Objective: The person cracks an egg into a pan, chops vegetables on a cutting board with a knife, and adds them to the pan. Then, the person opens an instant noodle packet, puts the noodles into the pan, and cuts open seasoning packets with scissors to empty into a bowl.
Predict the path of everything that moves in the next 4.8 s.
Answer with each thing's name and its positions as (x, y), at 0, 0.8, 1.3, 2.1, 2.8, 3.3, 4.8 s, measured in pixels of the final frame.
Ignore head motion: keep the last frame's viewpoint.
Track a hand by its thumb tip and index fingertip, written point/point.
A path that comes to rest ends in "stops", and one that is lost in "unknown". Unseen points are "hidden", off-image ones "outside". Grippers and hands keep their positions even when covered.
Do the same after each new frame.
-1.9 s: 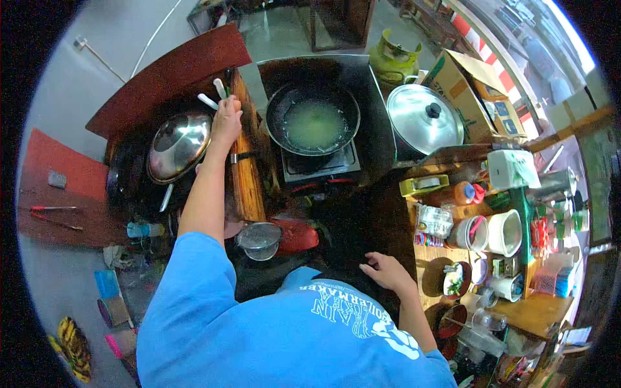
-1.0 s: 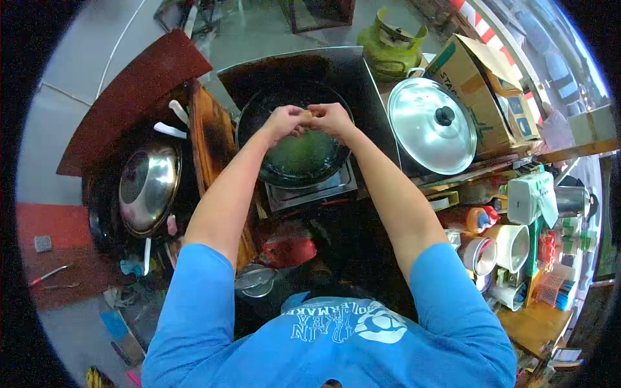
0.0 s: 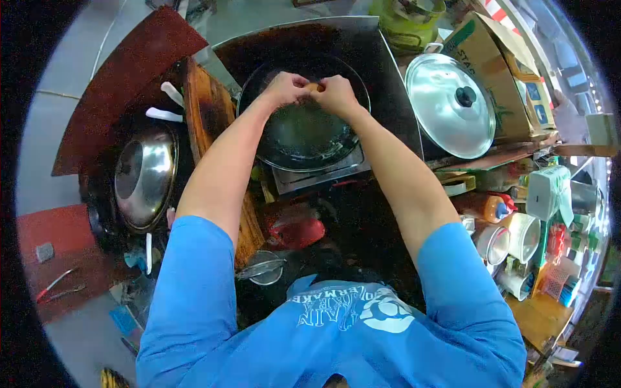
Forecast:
brown egg: (311, 88) (314, 92) (316, 89) (315, 90) (317, 87) (320, 76) (236, 295)
left hand: (313, 90)/(310, 88) (311, 94)/(311, 89) (311, 93)/(311, 86) (308, 94)/(310, 84) (307, 92)/(308, 85) (298, 80)/(311, 52) (237, 300)/(229, 291)
right hand: (309, 92)/(319, 91) (310, 95)/(320, 94) (312, 95)/(320, 95) (318, 94)/(324, 94) (312, 92)/(323, 93) (317, 81)/(318, 76) (335, 181)/(330, 179)

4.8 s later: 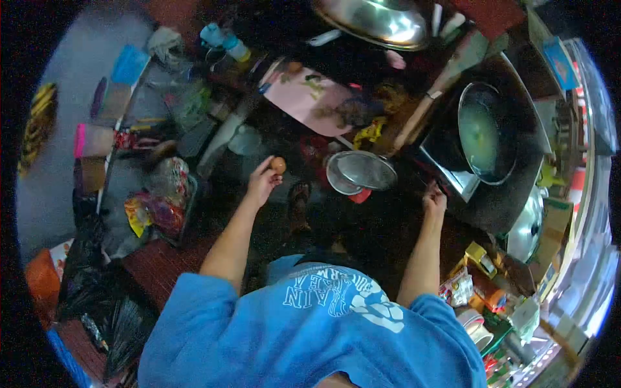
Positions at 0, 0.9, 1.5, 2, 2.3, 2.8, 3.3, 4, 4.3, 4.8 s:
red bowl of broth with utensil: hidden hidden (391, 368) (391, 368) (391, 368) (391, 368) (392, 358) (414, 339) (419, 334) (419, 334)
left hand: (275, 170)/(273, 156) (345, 181)/(347, 177) (326, 167)/(327, 160) (327, 228)/(334, 219) (407, 231)/(408, 224) (380, 273)/(381, 270) (391, 354)/(391, 344) (413, 333)/(411, 327) (435, 319)/(432, 309) (450, 297)/(468, 296)
right hand: (436, 184)/(435, 179) (408, 216)/(401, 215) (363, 289)/(358, 287) (334, 334)/(331, 330) (323, 343)/(317, 343) (350, 363)/(349, 357) (351, 376)/(348, 362) (349, 374)/(348, 366) (353, 374)/(351, 365) (341, 366)/(339, 361)

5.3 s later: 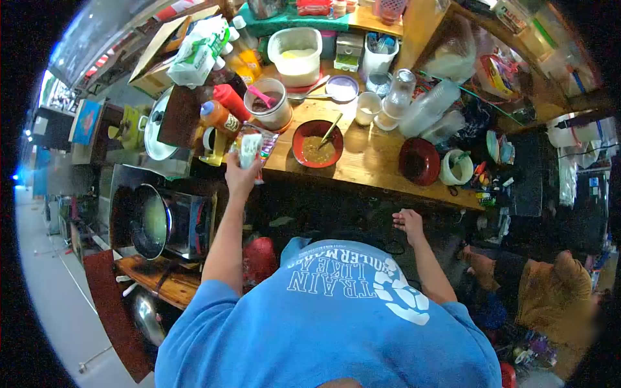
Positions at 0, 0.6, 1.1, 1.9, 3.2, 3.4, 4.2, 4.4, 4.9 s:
silvery white packet: (250, 149) (385, 183) (369, 167) (368, 157) stops
left hand: (260, 161)/(241, 153) (384, 208)/(373, 173) (346, 225)/(326, 198) (254, 344)/(243, 336) (275, 336)/(270, 333) (281, 336)/(278, 333) (214, 320)/(207, 322) (211, 307)/(208, 317) (207, 312)/(210, 309)
right hand: (403, 209)/(399, 213) (385, 196)/(383, 183) (374, 163)/(369, 158) (348, 195)/(352, 192) (258, 170)/(258, 156) (258, 172)/(257, 157) (299, 256)/(300, 249) (302, 269)/(304, 261) (309, 270)/(312, 263)

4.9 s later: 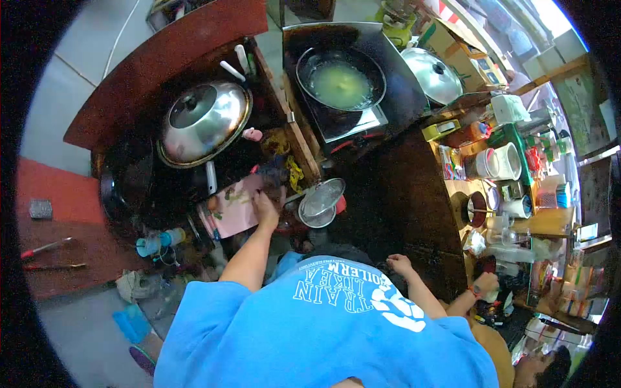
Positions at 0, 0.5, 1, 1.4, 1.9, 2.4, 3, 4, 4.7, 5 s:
leafy green vegetable stalk: hidden hidden hidden hidden hidden hidden hidden (177, 336) (146, 331) (152, 298)
left hand: (263, 191)/(262, 191) (258, 196)/(255, 186) (248, 223)/(240, 210) (275, 297)/(269, 291) (290, 320)/(286, 317) (192, 310)/(185, 310) (198, 299)/(199, 303) (180, 347)/(177, 344) (148, 336)/(138, 327) (150, 306)/(152, 297)
right hand: (387, 261)/(389, 258) (388, 254)/(389, 251) (374, 246)/(376, 242) (372, 259)/(374, 253) (380, 248)/(381, 245) (354, 264)/(351, 262) (344, 278)/(344, 272) (244, 303)/(239, 295) (136, 332)/(136, 324) (144, 301)/(147, 285)

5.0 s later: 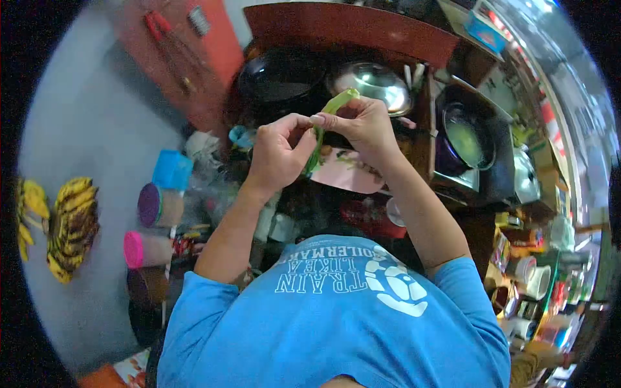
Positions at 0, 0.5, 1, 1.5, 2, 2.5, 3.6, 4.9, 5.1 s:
leafy green vegetable stalk: (321, 126) (392, 172) (363, 185) (337, 173) (338, 173) (360, 221) (342, 173) (336, 176) (335, 172)
kitchen knife: (310, 162) (310, 162) (308, 155) (320, 170) (329, 174) (342, 171) (317, 171) (333, 178) (331, 175)
left hand: (313, 129)/(317, 127) (335, 180)/(334, 171) (312, 168)/(309, 165) (310, 180)/(311, 174) (316, 186)/(327, 169) (335, 171)/(335, 168) (309, 184)/(308, 174) (324, 189)/(330, 176) (323, 189)/(327, 176)
right hand: (317, 119)/(324, 118) (388, 165)/(388, 165) (356, 186)/(360, 188) (340, 176)/(343, 175) (343, 179)/(343, 175) (360, 220)/(363, 219) (343, 177)/(344, 175) (343, 186)/(342, 181) (345, 182)/(342, 177)

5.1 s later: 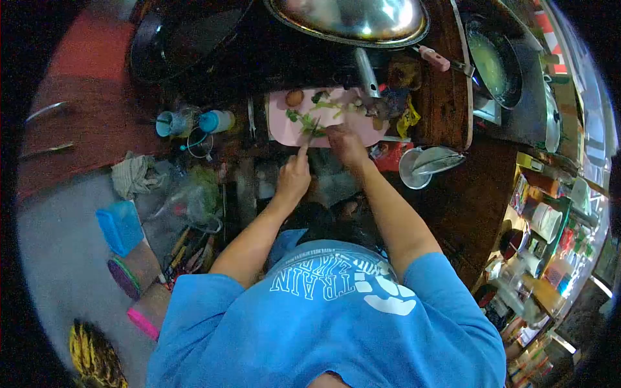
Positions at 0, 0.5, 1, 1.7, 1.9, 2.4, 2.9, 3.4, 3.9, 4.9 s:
kitchen knife: (311, 135) (317, 139) (308, 132) (325, 144) (330, 136) (326, 137) (338, 136) (343, 138) (343, 139) (242, 133)
left hand: (306, 160)/(307, 142) (310, 163)/(311, 146) (301, 156)/(302, 134) (317, 165)/(323, 144) (322, 157)/(329, 135) (318, 163)/(324, 140) (327, 160)/(334, 138) (332, 166)/(339, 145) (331, 168)/(337, 146) (257, 153)/(246, 140)
right hand: (334, 140)/(329, 134) (336, 136)/(337, 130) (331, 141)/(329, 134) (347, 140)/(344, 131) (342, 147)/(340, 137) (347, 140)/(346, 134) (352, 144)/(356, 129) (358, 148)/(361, 133) (355, 137)/(365, 123) (349, 137)/(355, 128)

